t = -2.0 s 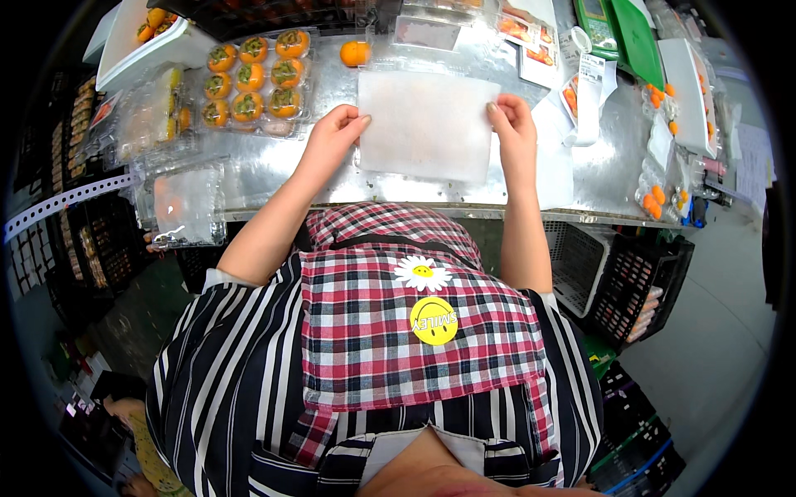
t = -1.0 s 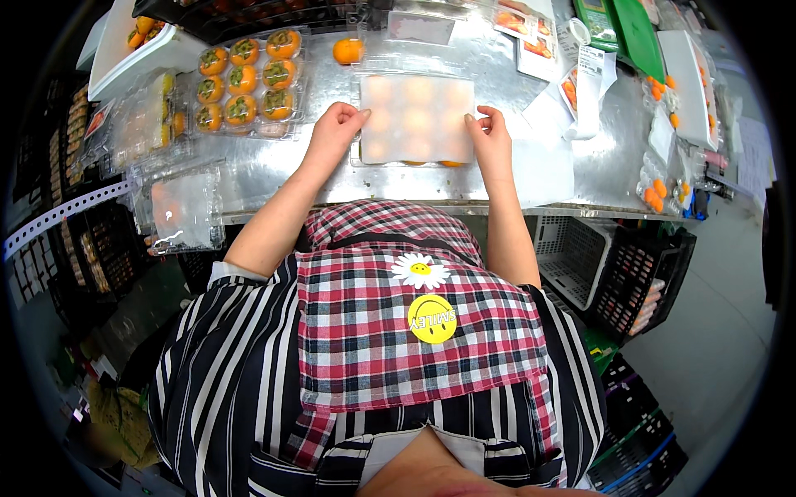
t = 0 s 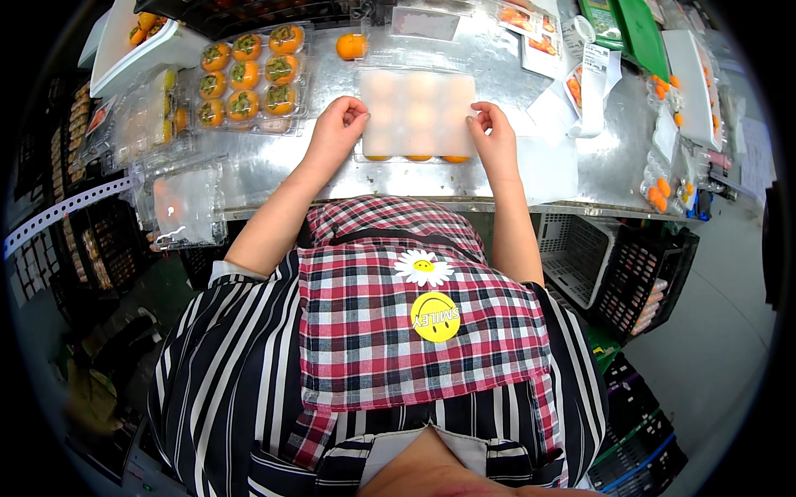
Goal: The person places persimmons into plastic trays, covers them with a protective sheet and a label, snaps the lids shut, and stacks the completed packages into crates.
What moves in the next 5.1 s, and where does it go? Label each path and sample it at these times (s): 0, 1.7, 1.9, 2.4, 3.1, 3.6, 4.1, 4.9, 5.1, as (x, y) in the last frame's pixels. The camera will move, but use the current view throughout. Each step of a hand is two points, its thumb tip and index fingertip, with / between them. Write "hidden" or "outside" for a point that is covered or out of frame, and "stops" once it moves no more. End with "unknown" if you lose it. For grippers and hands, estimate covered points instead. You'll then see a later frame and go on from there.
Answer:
clear clamshell pack of persimmons: (418, 116) (418, 116) (418, 116) (418, 116) (418, 116) (434, 109) (434, 109) (431, 124) (431, 124)
white protective foam sheet: (418, 113) (435, 108) (437, 108) (441, 109) (444, 118) stops
left hand: (367, 119)/(365, 114) (372, 101)/(366, 102) (379, 102)/(370, 106) (376, 103)/(368, 106) (370, 82)/(362, 73) (408, 122)/(416, 106) (379, 155)/(387, 141) (385, 123)/(391, 96) (382, 53)/(358, 14)
right hand: (471, 122)/(474, 110) (490, 118)/(491, 126) (483, 118)/(485, 128) (478, 120)/(484, 130) (521, 93)/(525, 95) (538, 19)/(534, 4) (513, 99)/(513, 84) (489, 165)/(493, 151) (495, 161)/(498, 148)

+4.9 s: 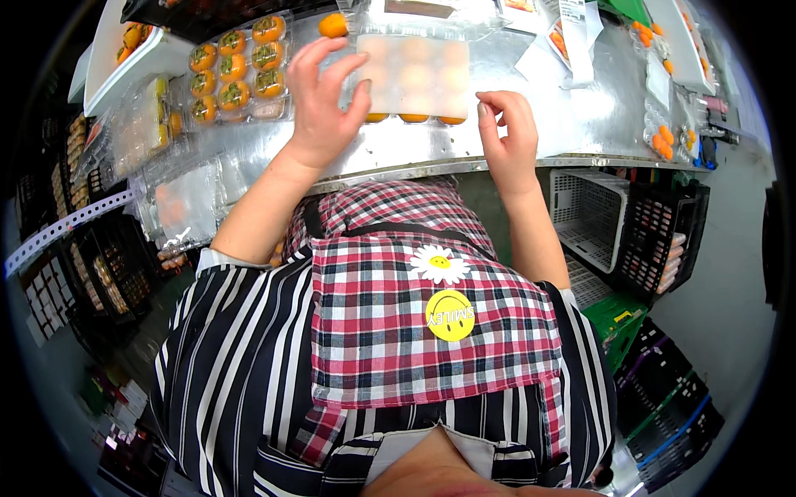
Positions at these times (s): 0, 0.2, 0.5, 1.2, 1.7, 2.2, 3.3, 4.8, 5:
clear clamshell pack of persimmons: (414, 80) (414, 80) (411, 73) (409, 82) (410, 79) (416, 78) (429, 43) (438, 37) (439, 37)
white protective foam sheet: (414, 77) (414, 77) (414, 77) (414, 77) (414, 74) (424, 74) (435, 39) (460, 19) (458, 21)
left hand: (366, 84)/(365, 55) (355, 18)/outside outside (393, 120)/(403, 107) (391, 121)/(403, 111) (391, 123)/(398, 127) (408, 79)/(405, 85) (398, 72)/(394, 79) (399, 70)/(396, 79)
right hand: (482, 113)/(483, 98) (488, 109)/(489, 95) (472, 107)/(471, 95) (467, 118)/(466, 106) (437, 119)/(428, 124) (439, 119)/(433, 122) (442, 84)/(443, 87) unknown

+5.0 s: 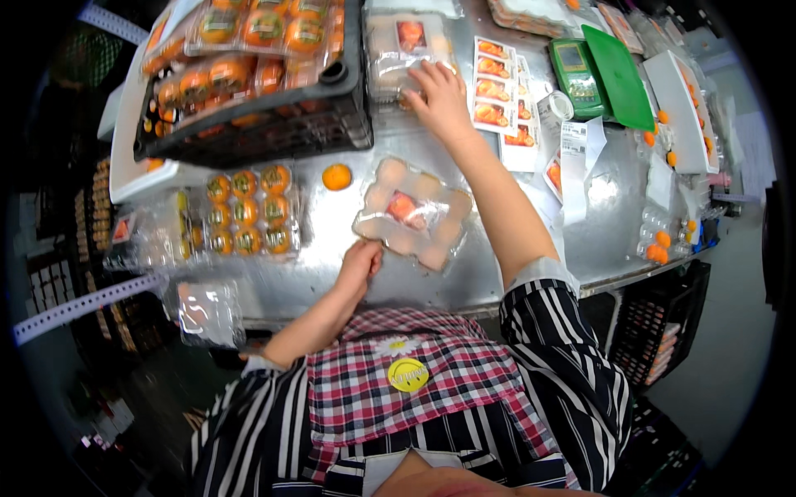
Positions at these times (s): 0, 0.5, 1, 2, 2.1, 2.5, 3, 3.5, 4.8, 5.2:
clear clamshell pack of persimmons: (413, 212) (412, 208) (405, 247) (421, 256) (423, 256) (419, 257) (415, 256) (423, 261) (472, 257) (501, 262)
white protective foam sheet: (413, 212) (413, 205) (405, 245) (422, 255) (424, 255) (420, 256) (415, 255) (423, 260) (472, 257) (502, 267)
clear clamshell pack of persimmons: (412, 55) (346, 235) stops
left hand: (379, 243)/(376, 251) (382, 235)/(380, 245) (384, 278)/(382, 284) (388, 288)/(383, 303) (389, 281)/(385, 297) (387, 285)/(383, 294) (379, 283)/(375, 289) (380, 285)/(376, 291) (427, 274)/(423, 275) (436, 313)/(434, 312)
right hand: (407, 93)/(413, 70) (456, 240)/(449, 244) (416, 295)/(405, 298) (424, 291)/(425, 297) (424, 291)/(425, 297) (421, 292)/(422, 297) (412, 289)/(415, 298) (477, 265)/(476, 270) (527, 265)/(528, 271) (581, 254)/(576, 244)

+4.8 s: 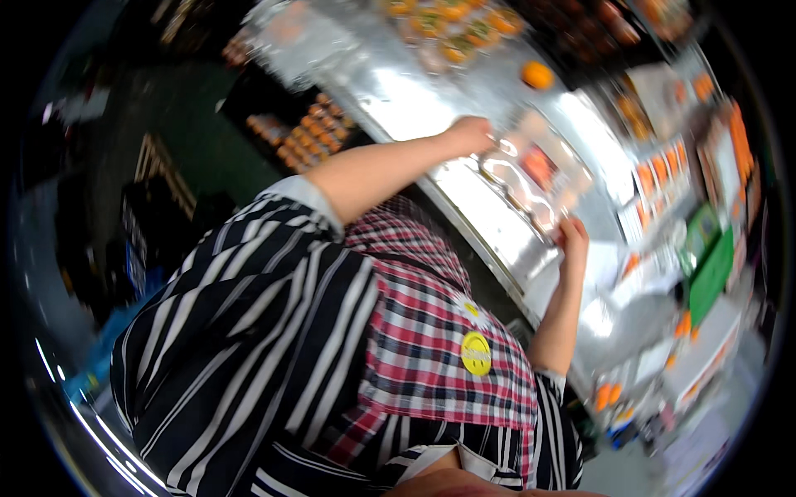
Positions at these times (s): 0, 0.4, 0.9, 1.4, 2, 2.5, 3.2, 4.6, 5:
clear clamshell pack of persimmons: (536, 171) (586, 206) (299, 211) (160, 242) (142, 88) (142, 23) outside hidden outside
white protective foam sheet: (536, 171) (583, 210) (298, 215) (159, 246) (142, 88) (141, 27) outside hidden hidden
left hand: (493, 149)/(484, 146) (523, 196)/(517, 192) (253, 253)/(255, 248) (153, 300)/(157, 288) (118, 115)/(131, 109) (119, 45)/(130, 37) outside unknown
right hand: (564, 218)/(560, 223) (622, 257)/(622, 248) (367, 215)/(368, 215) (176, 213)/(181, 212) (162, 44)/(170, 60) (152, 11)/(163, 11) outside outside outside

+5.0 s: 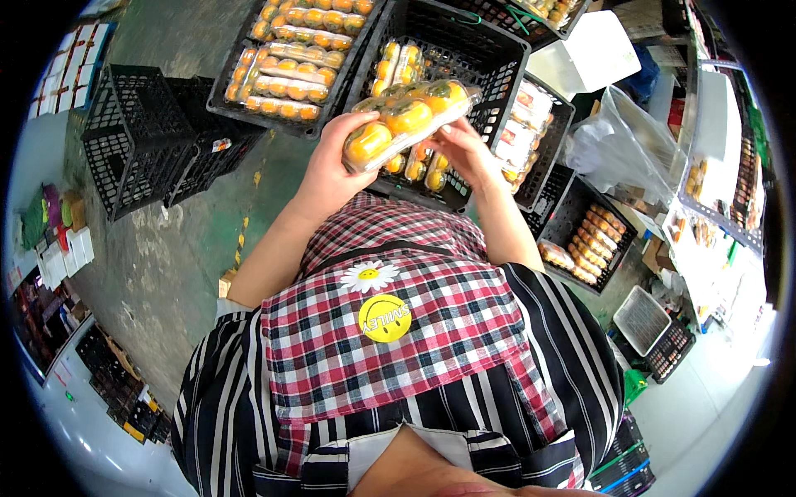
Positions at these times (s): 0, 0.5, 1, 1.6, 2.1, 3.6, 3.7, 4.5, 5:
clear clamshell pack of persimmons: (409, 122) (424, 125) (473, 96) (460, 76) (437, 70) hidden hidden hidden hidden
left hand: (376, 167)/(373, 119) (417, 149)/(443, 98) (292, 212)/(295, 202) (296, 35)/(330, 23) outside (454, 49)/(449, 50) (465, 68)/(460, 69) (654, 114)/(650, 112) (658, 72)/(655, 70)
right hand: (446, 126)/(435, 101) (473, 150)/(463, 106) (475, 92)/(486, 87) (448, 81)/(469, 76) (417, 72)/(458, 75) (449, 219)/(441, 224) (472, 230)/(455, 226) (661, 154)/(652, 157) (734, 224)/(729, 217)

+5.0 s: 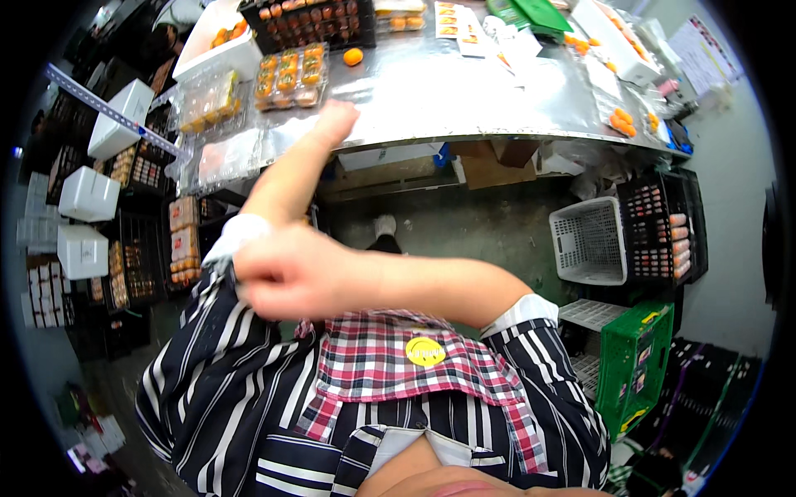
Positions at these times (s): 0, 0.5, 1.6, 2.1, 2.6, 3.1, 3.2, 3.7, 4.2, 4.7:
single orange persimmon: (353, 56) (353, 56) (354, 75) (350, 80) (353, 87) (336, 96) (337, 98) (355, 88) (354, 97) (354, 108)
left hand: (347, 121)/(348, 121) (329, 113)/(330, 103) (348, 86)/(354, 80) (342, 92)/(351, 88) (339, 93)/(362, 99) (326, 100)/(356, 107) (326, 102)/(357, 106) (354, 104)/(356, 90) (350, 107)/(353, 97) (346, 119)/(351, 116)
right hand: (251, 297)/(262, 286) (394, 131)/(395, 131) (367, 100)/(363, 72) (358, 103)/(355, 76) (356, 103)/(363, 91) (385, 90)/(385, 101) (377, 94)/(378, 102) (380, 91)/(376, 92) (369, 105)/(368, 101) (363, 120)/(362, 114)

